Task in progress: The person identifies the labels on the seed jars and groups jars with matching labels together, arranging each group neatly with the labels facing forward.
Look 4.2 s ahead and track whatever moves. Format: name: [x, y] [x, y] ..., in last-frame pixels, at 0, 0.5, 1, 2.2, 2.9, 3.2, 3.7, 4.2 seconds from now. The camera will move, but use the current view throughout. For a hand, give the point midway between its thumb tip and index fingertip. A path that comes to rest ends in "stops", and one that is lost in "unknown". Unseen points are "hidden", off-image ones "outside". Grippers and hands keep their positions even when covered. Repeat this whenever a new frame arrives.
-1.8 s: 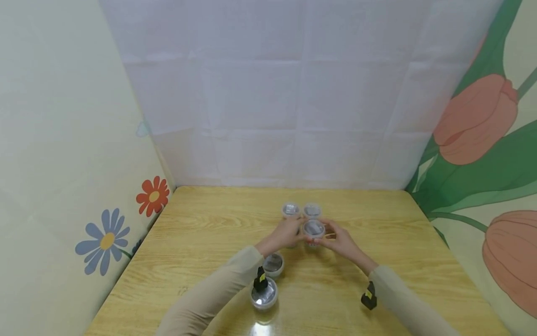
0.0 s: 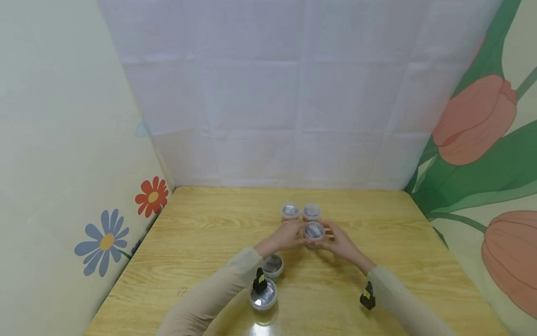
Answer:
left hand: [302, 233] [300, 232] [296, 233] [290, 236] [286, 237] [283, 238] [279, 242] [278, 247]
right hand: [307, 232] [305, 231] [305, 230] [290, 237] [286, 242] [284, 244] [281, 249] [278, 253]

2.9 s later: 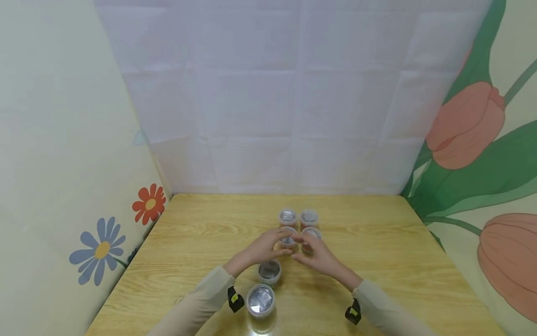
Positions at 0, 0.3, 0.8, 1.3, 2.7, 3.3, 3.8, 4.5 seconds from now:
left hand: [284, 242] [281, 243] [277, 247] [276, 252] [263, 266] [261, 267] [261, 268] [268, 263]
right hand: [283, 247] [282, 249] [279, 254] [276, 259] [271, 266] [269, 269] [267, 269] [270, 265]

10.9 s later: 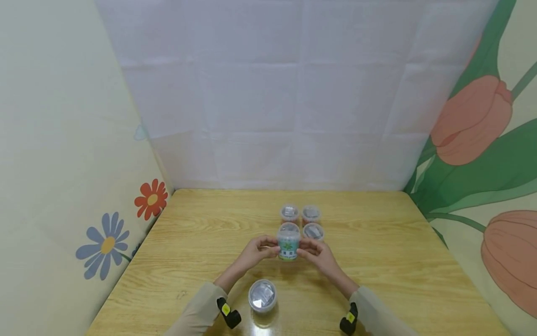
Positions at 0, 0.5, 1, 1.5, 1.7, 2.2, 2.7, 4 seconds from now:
clear seed jar with teal label: [288, 245] [288, 246] [289, 248] [289, 251] [289, 253] [288, 256] stops
left hand: [270, 247] [269, 244] [270, 244] [269, 244] [269, 245] [268, 253] [269, 254] [265, 257]

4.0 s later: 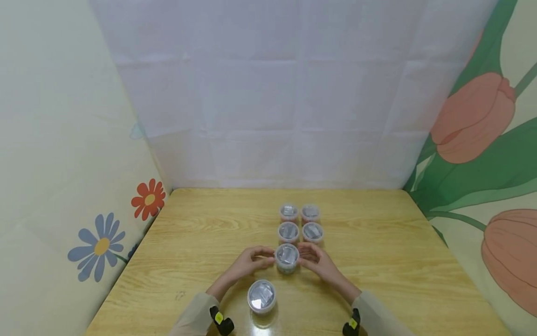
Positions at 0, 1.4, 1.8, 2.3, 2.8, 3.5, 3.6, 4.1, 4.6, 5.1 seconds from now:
clear seed jar with teal label: [262, 297] [262, 297] [262, 297] [262, 297] [262, 297] [262, 297] [262, 297] [262, 296] [265, 292] [269, 285]
left hand: [264, 257] [256, 264] [254, 271] [250, 278] [248, 284] [249, 291] [249, 292] [251, 292] [253, 288] [258, 279]
right hand: [289, 252] [281, 259] [275, 268] [273, 275] [267, 284] [262, 293] [262, 294] [262, 293] [264, 288] [266, 282]

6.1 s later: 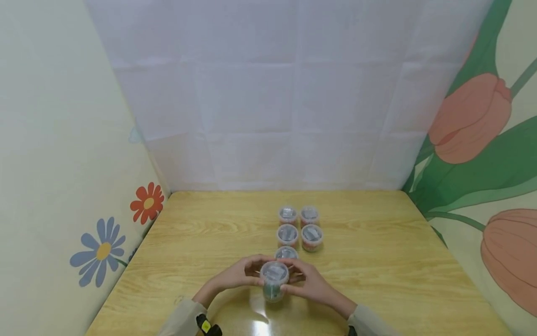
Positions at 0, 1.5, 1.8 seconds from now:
clear seed jar with teal label: [274, 279] [284, 258] [286, 257]
left hand: [261, 271] [271, 254] [272, 252]
right hand: [271, 273] [282, 254] [283, 252]

